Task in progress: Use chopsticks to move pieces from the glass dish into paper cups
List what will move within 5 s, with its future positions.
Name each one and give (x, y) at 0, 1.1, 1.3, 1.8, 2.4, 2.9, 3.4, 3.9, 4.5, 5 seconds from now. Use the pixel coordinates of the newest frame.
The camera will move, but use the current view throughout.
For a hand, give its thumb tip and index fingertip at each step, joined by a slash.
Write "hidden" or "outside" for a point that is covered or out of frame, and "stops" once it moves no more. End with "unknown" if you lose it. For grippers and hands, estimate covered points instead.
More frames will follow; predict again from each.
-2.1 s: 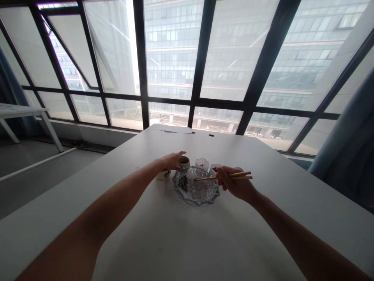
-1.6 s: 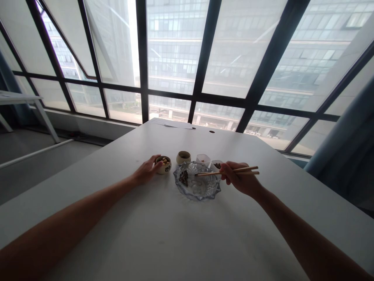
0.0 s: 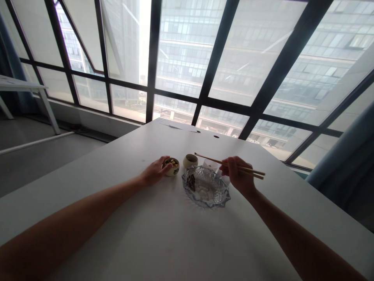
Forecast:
wooden chopsticks: (229, 165) (229, 178) (228, 180) (232, 176) (227, 166) (230, 182) (228, 182) (242, 175) (295, 170) (298, 172)
small dark piece: hidden hidden hidden hidden hidden hidden hidden (202, 174) (244, 165) hidden
left hand: (173, 164)/(170, 158) (173, 165)/(171, 158) (173, 164)/(171, 158) (173, 164)/(170, 158) (173, 164)/(171, 159) (172, 165)/(170, 158) (173, 164)/(171, 158) (172, 163)/(170, 157) (234, 181)/(230, 161) (232, 181)/(235, 157)
right hand: (227, 159)/(223, 167) (222, 172)/(221, 181) (219, 176)/(222, 186) (228, 167)/(226, 178) (222, 161)/(220, 170) (223, 177)/(225, 188) (222, 176)/(223, 187) (243, 165)/(238, 175) (294, 158)/(282, 169) (296, 160)/(283, 171)

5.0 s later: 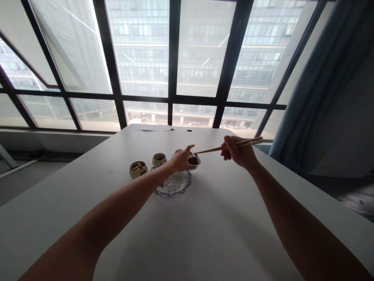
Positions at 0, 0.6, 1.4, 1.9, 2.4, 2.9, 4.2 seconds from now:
wooden chopsticks: (228, 147) (211, 153) (187, 173) (189, 171) (192, 168) (212, 151) (187, 173)
left hand: (195, 168)/(195, 146) (169, 157)/(169, 148) (136, 169)/(136, 163) (136, 169)/(136, 163) (136, 169)/(136, 163) (136, 169)/(136, 163) (139, 173)/(137, 163)
right hand: (222, 138)/(222, 149) (209, 143)/(206, 156) (179, 166)/(185, 176) (182, 165)/(188, 176) (188, 158)/(191, 168) (203, 144)/(207, 154) (182, 168)/(186, 175)

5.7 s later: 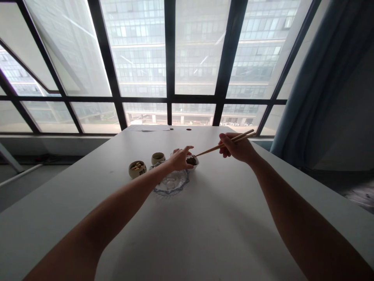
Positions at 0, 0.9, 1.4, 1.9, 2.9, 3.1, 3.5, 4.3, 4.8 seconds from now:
wooden chopsticks: (225, 144) (184, 169) (182, 173) (182, 173) (188, 171) (188, 173) (190, 172) (204, 153) (212, 147)
small dark piece: hidden hidden hidden hidden hidden hidden (160, 173) (173, 157) hidden
left hand: (193, 167)/(194, 148) (140, 161)/(140, 158) (139, 163)/(140, 159) (140, 163)/(140, 159) (139, 164)/(140, 160) (139, 165)/(140, 161) (139, 166)/(140, 161) (143, 175)/(139, 161) (143, 175)/(139, 161)
right hand: (218, 136)/(219, 147) (179, 163)/(181, 172) (177, 167)/(181, 175) (176, 168)/(181, 177) (185, 164)/(187, 173) (184, 169)/(186, 176) (185, 166)/(187, 175) (201, 143)/(202, 154) (203, 140)/(209, 151)

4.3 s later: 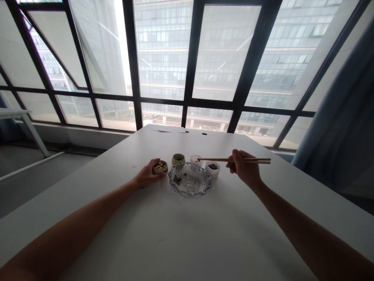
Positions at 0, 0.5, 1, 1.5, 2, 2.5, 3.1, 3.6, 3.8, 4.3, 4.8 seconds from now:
wooden chopsticks: (234, 160) (245, 154) (214, 174) (215, 174) (215, 175) (216, 173) (219, 174) (202, 163) (210, 161) (210, 173) (212, 171)
small dark piece: hidden hidden hidden hidden hidden (188, 173) (188, 157) hidden hidden hidden hidden
left hand: (165, 174)/(160, 159) (165, 174)/(160, 160) (166, 174)/(161, 160) (166, 174)/(161, 159) (165, 171)/(159, 158) (173, 166)/(174, 151) (175, 164)/(184, 148) (176, 164)/(185, 149) (176, 166)/(183, 149) (168, 161)/(168, 151) (165, 173)/(158, 158)
right hand: (233, 149)/(230, 161) (238, 146)/(240, 158) (207, 172)/(210, 178) (209, 170)/(211, 177) (208, 170)/(213, 180) (212, 165)/(214, 175) (216, 167)/(215, 174) (195, 159)/(197, 165) (205, 154)/(205, 164) (205, 164)/(206, 176) (212, 161)/(211, 172)

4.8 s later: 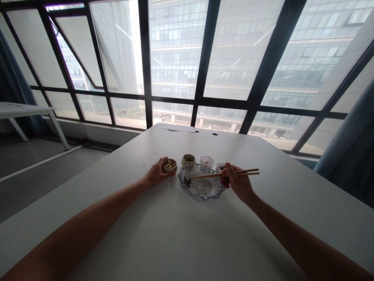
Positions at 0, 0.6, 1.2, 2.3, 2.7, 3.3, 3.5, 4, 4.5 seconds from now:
wooden chopsticks: (225, 174) (226, 175) (233, 169) (219, 176) stops
left hand: (174, 173)/(168, 158) (175, 168)/(169, 155) (185, 166)/(194, 151) (185, 162)/(188, 150) (173, 167)/(169, 157) stops
right hand: (225, 164)/(223, 175) (231, 163)/(226, 174) (240, 159)/(232, 168) (215, 166)/(213, 177) (215, 167)/(214, 180) (213, 171)/(215, 183) stops

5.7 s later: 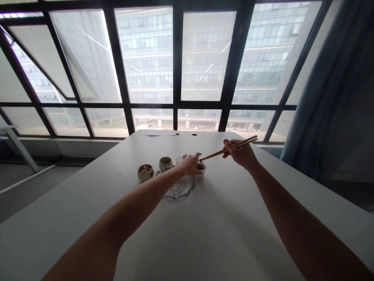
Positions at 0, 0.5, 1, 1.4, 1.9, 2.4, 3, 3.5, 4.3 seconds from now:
wooden chopsticks: (228, 149) (225, 149) (206, 158) (188, 174) (191, 170) (201, 161) (193, 162) (193, 163) (188, 177)
left hand: (201, 173)/(202, 155) (202, 175)/(200, 151) (170, 160)/(169, 151) (146, 171)/(144, 164) (146, 171)/(144, 162) (161, 169)/(166, 153) (164, 168)/(170, 159) (164, 169)/(169, 155) (154, 176)/(145, 160)
right hand: (221, 139)/(223, 151) (217, 140)/(219, 152) (203, 147)/(205, 159) (181, 169)/(188, 179) (187, 162)/(189, 171) (201, 151)/(200, 159) (186, 156)/(188, 164) (188, 155)/(189, 165) (185, 170)/(185, 180)

